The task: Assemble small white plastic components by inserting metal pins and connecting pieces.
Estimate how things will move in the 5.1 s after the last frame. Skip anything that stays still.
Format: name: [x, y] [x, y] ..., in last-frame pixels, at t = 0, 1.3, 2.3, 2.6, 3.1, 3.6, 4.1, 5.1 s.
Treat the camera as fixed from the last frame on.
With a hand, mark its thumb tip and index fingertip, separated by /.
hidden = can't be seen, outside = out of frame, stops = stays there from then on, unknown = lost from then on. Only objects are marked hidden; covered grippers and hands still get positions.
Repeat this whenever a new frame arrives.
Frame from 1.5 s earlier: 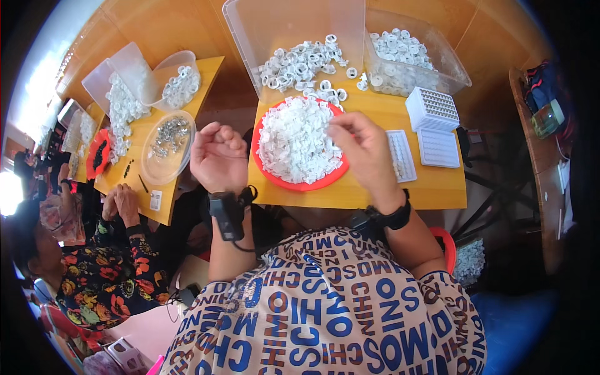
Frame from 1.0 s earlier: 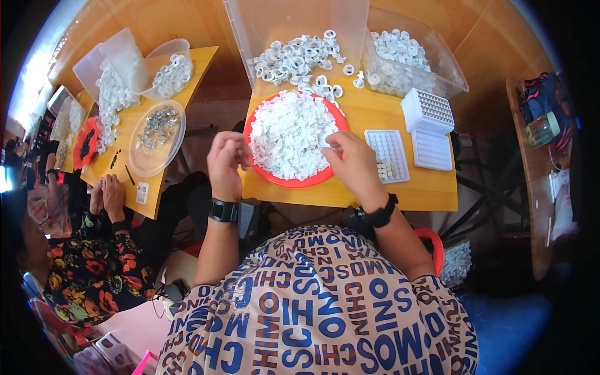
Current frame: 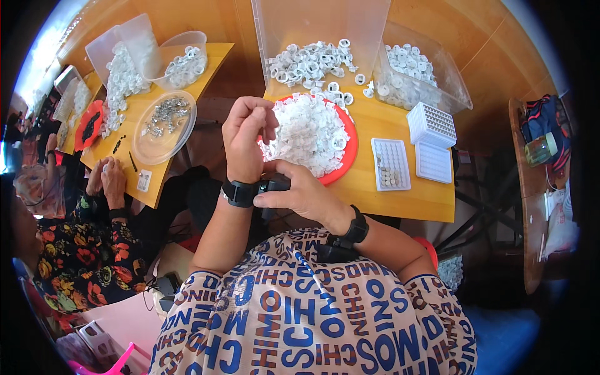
white plastic ring housing: [337, 142] [326, 147] [307, 163] [309, 164] [312, 166] [298, 160] [292, 155] [305, 161]
left hand: [257, 110]/[268, 107] [293, 154]/[303, 149] [292, 154]/[306, 155] [294, 156]/[308, 156] [297, 159]/[308, 162] [280, 155]/[291, 155] [273, 153]/[285, 150] [289, 156]/[300, 156]
right hand: [258, 199]/[257, 176] [331, 147]/[331, 140] [317, 159]/[311, 154] [318, 158]/[311, 154] [316, 161]/[311, 158] [378, 154]/[378, 149] [383, 168]/[384, 165] [339, 156]/[341, 151]

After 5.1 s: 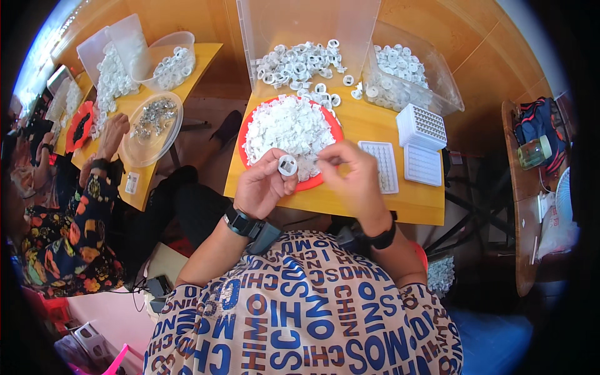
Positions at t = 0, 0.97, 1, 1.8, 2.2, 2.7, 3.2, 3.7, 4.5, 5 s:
white plastic ring housing: [288, 165] [290, 174] [290, 173] [286, 172] [271, 168] [271, 167] [288, 173] [285, 176] [293, 178] [292, 179]
small silver button cell: [317, 162] [292, 176] [290, 175] [286, 174] [271, 171] [272, 170] [289, 176] [285, 179] hidden hidden
small silver button cell: hidden hidden hidden hidden hidden hidden [332, 151] [299, 172] [296, 177] [294, 180]
left hand: [273, 160]/[284, 159] [277, 169]/[286, 167] [276, 167]/[285, 165] [274, 168]/[283, 165] [259, 164]/[270, 160] [260, 165]/[269, 161] [276, 168]/[286, 166] [272, 172]/[283, 171] [284, 173]/[289, 170] [288, 173]/[288, 173]
right hand: [323, 160]/[326, 154] [302, 177]/[303, 170] [304, 176]/[305, 169] [314, 185]/[313, 174] [383, 166]/[384, 164] [380, 167]/[380, 169] [336, 156]/[333, 152] [303, 172]/[302, 166] [307, 177]/[306, 173] [302, 186]/[302, 181]

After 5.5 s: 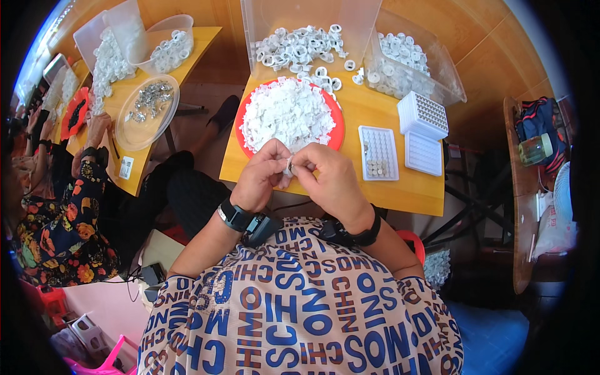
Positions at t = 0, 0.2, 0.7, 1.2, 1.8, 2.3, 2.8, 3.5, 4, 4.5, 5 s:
left hand: [284, 160]/[286, 159] [280, 160]/[285, 159] [279, 158]/[284, 159] [278, 155]/[283, 155] [273, 156]/[279, 153] [274, 155]/[278, 155] [275, 155]/[282, 153] [277, 155]/[282, 155] [277, 149]/[282, 153] stops
right hand: [298, 166]/[301, 164] [297, 168]/[299, 164] [294, 166]/[294, 162] [292, 163]/[292, 162] [288, 162]/[289, 164] [287, 161]/[291, 163] [290, 157]/[294, 159] [288, 161]/[292, 162] [285, 152]/[287, 150] stops

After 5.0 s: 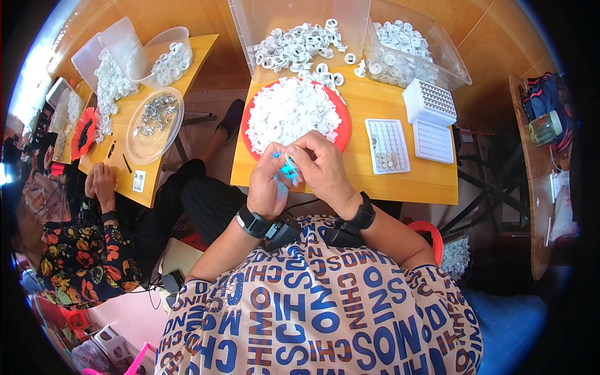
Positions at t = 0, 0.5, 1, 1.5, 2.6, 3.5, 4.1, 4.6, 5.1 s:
white plastic ring housing: [291, 162] [286, 153] [286, 153] [286, 156] [240, 145] [271, 152] [268, 161] [273, 163] [273, 160]
small silver button cell: hidden hidden hidden hidden [241, 144] [272, 151] [269, 160] [274, 162] [274, 159]
small white plastic cover piece: hidden hidden hidden hidden hidden [304, 131] [283, 155] [289, 157] [290, 158]
left hand: [280, 153]/[286, 154] [276, 149]/[281, 149] [274, 148]/[279, 149] [277, 150]/[281, 150] [231, 144]/[235, 142] [256, 147]/[266, 146] [254, 153]/[266, 154] [259, 154]/[271, 156] [259, 151]/[270, 154]
right hand: [290, 151]/[296, 154] [288, 156]/[291, 145] [291, 164]/[288, 143] [293, 163]/[286, 145] [336, 129]/[337, 122] [302, 136]/[297, 125] [288, 156]/[280, 150] [294, 158]/[284, 150] [293, 159]/[283, 150]

